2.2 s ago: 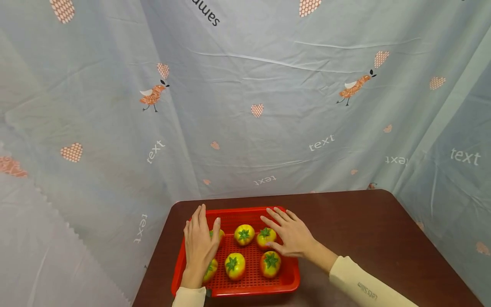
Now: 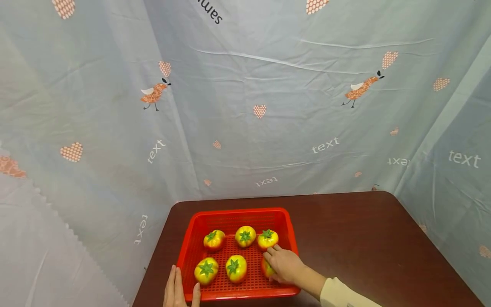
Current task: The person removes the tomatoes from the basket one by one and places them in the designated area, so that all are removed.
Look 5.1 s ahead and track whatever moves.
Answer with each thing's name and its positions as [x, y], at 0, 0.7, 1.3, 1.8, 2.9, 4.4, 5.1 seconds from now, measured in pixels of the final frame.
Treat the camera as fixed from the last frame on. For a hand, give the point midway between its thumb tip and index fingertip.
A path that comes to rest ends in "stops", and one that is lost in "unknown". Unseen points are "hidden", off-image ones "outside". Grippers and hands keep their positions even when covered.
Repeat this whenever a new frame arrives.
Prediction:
yellow-red tomato: [271, 267] [266, 241] [293, 193] [303, 207] [303, 224] stops
right hand: [257, 267] [253, 238] [279, 193] [289, 206] [289, 223] stops

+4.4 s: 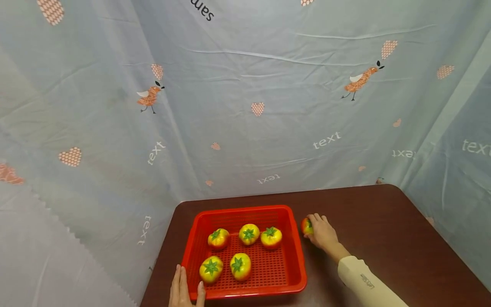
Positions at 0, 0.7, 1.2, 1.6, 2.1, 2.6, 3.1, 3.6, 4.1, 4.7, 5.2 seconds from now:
right hand: [295, 225] [293, 224] [292, 219] [275, 204] [233, 223] [224, 259] [225, 269] [226, 263] [226, 263] [225, 264] [228, 254]

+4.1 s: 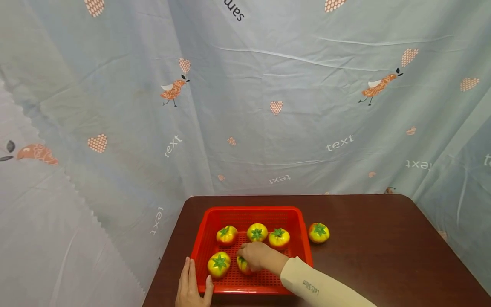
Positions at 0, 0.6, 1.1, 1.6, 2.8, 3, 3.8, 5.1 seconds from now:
yellow-red tomato: [246, 263] [246, 262] [249, 256] [267, 222] [346, 214] [349, 222] [351, 235] [351, 234]
right hand: [234, 260] [232, 261] [236, 251] [252, 219] [332, 211] [335, 218] [337, 229] [336, 232]

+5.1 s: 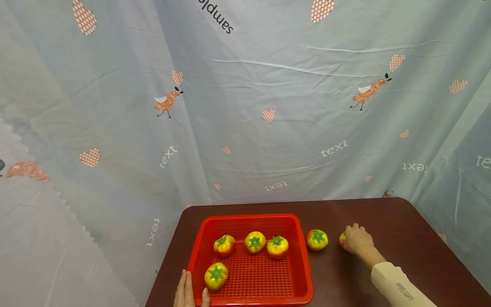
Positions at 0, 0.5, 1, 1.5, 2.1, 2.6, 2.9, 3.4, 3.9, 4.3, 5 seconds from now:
right hand: [334, 238] [336, 236] [332, 230] [307, 205] [269, 228] [268, 239] [267, 246] [263, 245] stops

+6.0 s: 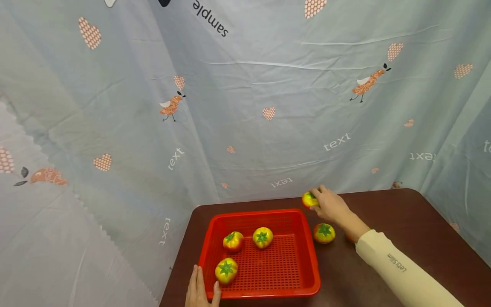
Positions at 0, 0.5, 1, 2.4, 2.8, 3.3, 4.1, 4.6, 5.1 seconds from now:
yellow-red tomato: [311, 200] [361, 196] [382, 219] [385, 228] stops
right hand: [299, 199] [348, 195] [372, 218] [373, 227] [374, 226] [371, 226] [343, 204] [278, 217] [277, 236]

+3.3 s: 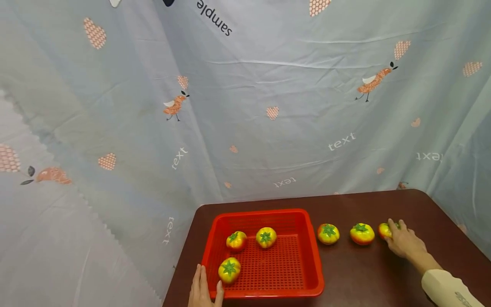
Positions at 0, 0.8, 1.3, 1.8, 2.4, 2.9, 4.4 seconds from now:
right hand: [376, 228] [346, 205] [280, 218] [279, 237] [255, 235] [243, 243] [249, 238]

